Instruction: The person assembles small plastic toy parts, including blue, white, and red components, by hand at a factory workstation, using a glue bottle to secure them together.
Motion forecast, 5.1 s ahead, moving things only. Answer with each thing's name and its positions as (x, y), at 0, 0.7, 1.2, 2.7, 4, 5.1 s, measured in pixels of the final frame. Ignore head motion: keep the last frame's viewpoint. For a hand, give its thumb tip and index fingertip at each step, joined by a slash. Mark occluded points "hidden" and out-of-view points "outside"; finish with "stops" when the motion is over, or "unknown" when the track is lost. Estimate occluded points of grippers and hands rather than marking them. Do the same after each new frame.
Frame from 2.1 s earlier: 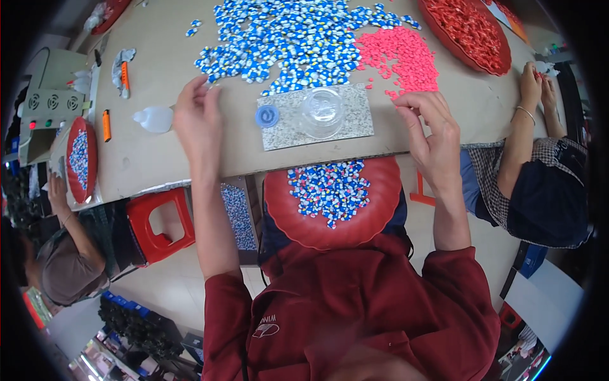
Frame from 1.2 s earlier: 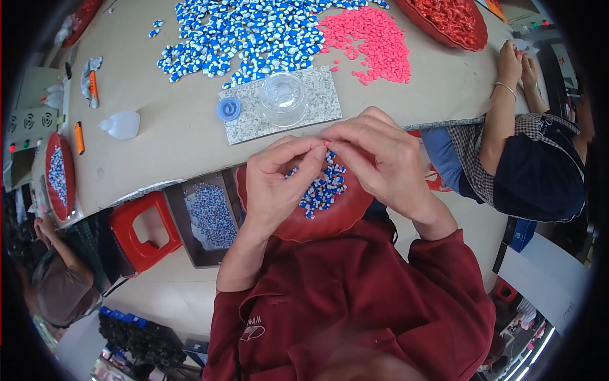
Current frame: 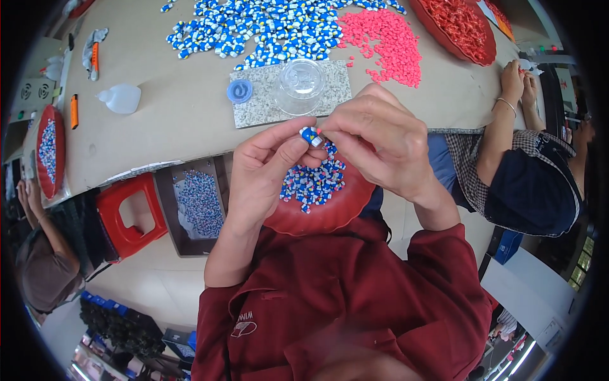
blue and white toy body: (311, 136) (321, 144) (318, 158) hidden hidden hidden
small pink toy part: (319, 130) (326, 140) hidden hidden hidden hidden
blue and white toy body: hidden hidden hidden (225, 58) hidden (306, 138)
small pink toy part: hidden hidden hidden (367, 93) (329, 141) (323, 118)
left hand: (299, 140)/(310, 117) (311, 145)/(322, 125) (312, 163)/(318, 148) (225, 63)/(218, 56) (321, 147)/(321, 135) (297, 141)/(307, 120)
right hand: (334, 134)/(329, 125) (339, 145)/(334, 134) (358, 119)/(355, 108) (374, 98)/(372, 90) (340, 146)/(340, 137) (339, 121)/(335, 113)

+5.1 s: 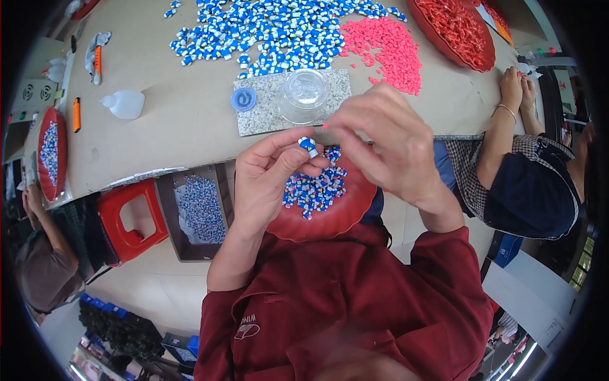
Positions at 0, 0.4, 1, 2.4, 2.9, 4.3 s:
blue and white toy body: hidden hidden hidden (237, 132) hidden (319, 152)
small pink toy part: hidden hidden hidden (365, 122) (334, 143) hidden
left hand: (300, 148)/(309, 128) (306, 151)/(314, 132) (316, 188)/(315, 166) (223, 131)/(245, 116) (323, 153)/(325, 137) (306, 152)/(316, 135)
right hand: (341, 129)/(338, 122) (334, 154)/(329, 141) (365, 99)/(363, 91) (370, 125)/(367, 115) (346, 148)/(345, 139) (335, 151)/(334, 141)

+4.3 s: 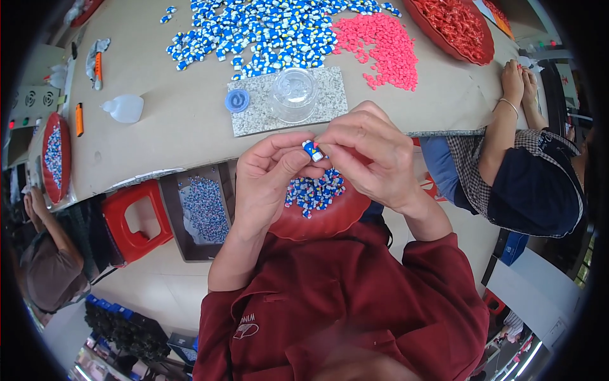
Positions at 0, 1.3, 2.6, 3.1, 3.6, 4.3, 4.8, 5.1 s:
blue and white toy body: hidden (222, 53) hidden (303, 148) (301, 146) (307, 162) hidden hidden
small pink toy part: hidden hidden (326, 141) (323, 109) (312, 135) hidden hidden hidden
left hand: (299, 151)/(308, 133) (224, 57)/(214, 50) (317, 150)/(322, 137) (303, 154)/(309, 135) (290, 150)/(298, 129) (305, 170)/(309, 155) (284, 191)/(283, 174) (195, 93)/(191, 83)
right hand: (328, 149)/(325, 138) (386, 96)/(387, 91) (334, 149)/(336, 137) (334, 118)/(334, 107) (328, 135)/(324, 124) (333, 171)/(326, 156) (351, 91)/(348, 83) (362, 89)/(361, 85)

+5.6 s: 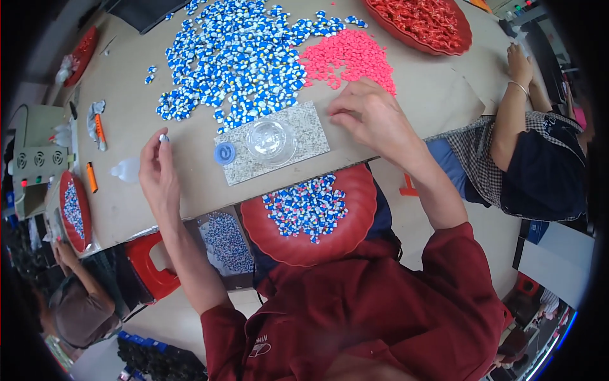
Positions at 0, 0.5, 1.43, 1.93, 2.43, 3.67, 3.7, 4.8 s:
blue and white toy body: (164, 138) (273, 207) (288, 195) (297, 189) (300, 188) hidden hidden hidden
small pink toy part: hidden (332, 153) (317, 175) (288, 132) (305, 184) hidden hidden hidden
small pink toy part: hidden hidden hidden hidden hidden (348, 101) (346, 100) (312, 183)
left hand: (167, 144)/(164, 134) (261, 202)/(264, 186) (313, 185)/(311, 172) (289, 196)/(293, 170) (291, 196)/(293, 169) (189, 122)/(184, 115) (188, 119)/(183, 113) (303, 197)/(306, 183)
right hand: (341, 114)/(340, 108) (345, 152)/(338, 147) (326, 181)/(322, 173) (312, 139)/(294, 132) (317, 187)/(312, 181) (359, 110)/(357, 105) (358, 109)/(356, 105) (320, 180)/(320, 177)

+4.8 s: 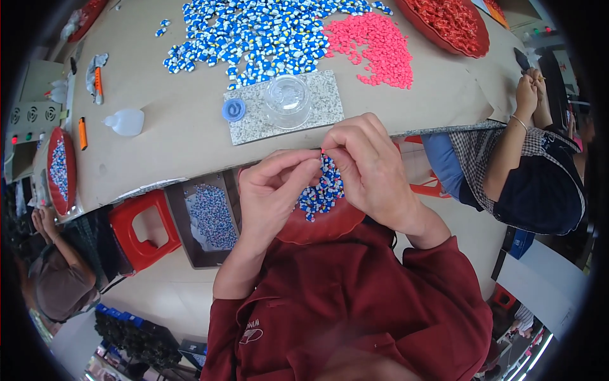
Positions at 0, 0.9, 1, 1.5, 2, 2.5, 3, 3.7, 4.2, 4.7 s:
small pink toy part: (323, 150) (316, 152) (315, 153) (307, 96) (312, 154) hidden hidden hidden hidden hidden
blue and white toy body: hidden hidden hidden hidden hidden hidden hidden (211, 61) (175, 83) (308, 180)
left hand: (310, 167)/(314, 152) (308, 163)/(306, 148) (308, 163)/(306, 148) (288, 166)/(292, 150) (292, 162)/(299, 143) (297, 161)/(300, 135) (310, 185)/(312, 166) (210, 69)/(202, 64) (171, 88)/(175, 75) (288, 173)/(302, 163)
right hand: (331, 149)/(333, 145) (330, 157)/(324, 147) (330, 157)/(324, 146) (329, 105)/(315, 95) (328, 157)/(316, 147) (334, 167)/(315, 153) (356, 144)/(349, 128) (362, 82)/(362, 78) (363, 79)/(362, 75) (357, 80)/(354, 77)

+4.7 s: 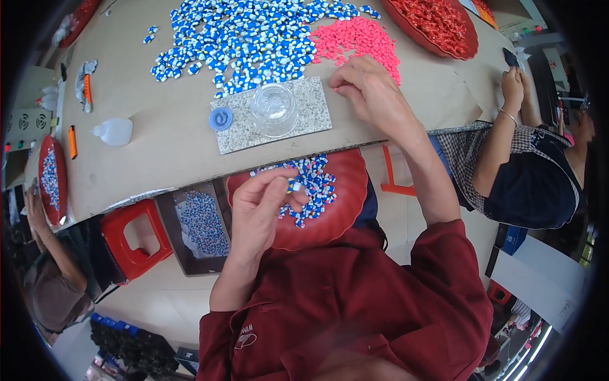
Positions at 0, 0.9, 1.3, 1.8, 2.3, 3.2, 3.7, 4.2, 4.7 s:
blue and white toy body: (295, 187) hidden hidden (297, 161) (303, 164) hidden hidden hidden hidden
small pink toy part: (336, 89) (318, 149) (317, 132) (302, 125) (307, 159) hidden hidden hidden hidden
blue and white toy body: hidden hidden hidden hidden hidden hidden (190, 71) (299, 169) (295, 164)
small pink toy part: hidden hidden hidden hidden hidden hidden (351, 90) (324, 133) (312, 149)
left hand: (275, 180)/(289, 170) (317, 159)/(316, 147) (309, 162)/(310, 144) (289, 166)/(293, 147) (293, 166)/(302, 148) (222, 133)/(220, 124) (190, 75)/(183, 70) (290, 172)/(290, 155) (306, 160)/(307, 148)
right hand: (343, 85)/(341, 82) (330, 151)/(329, 143) (330, 137)/(328, 129) (318, 127)/(312, 121) (321, 170)/(313, 153) (353, 92)/(354, 89) (356, 96)/(355, 93) (341, 138)/(330, 131) (325, 154)/(320, 142)

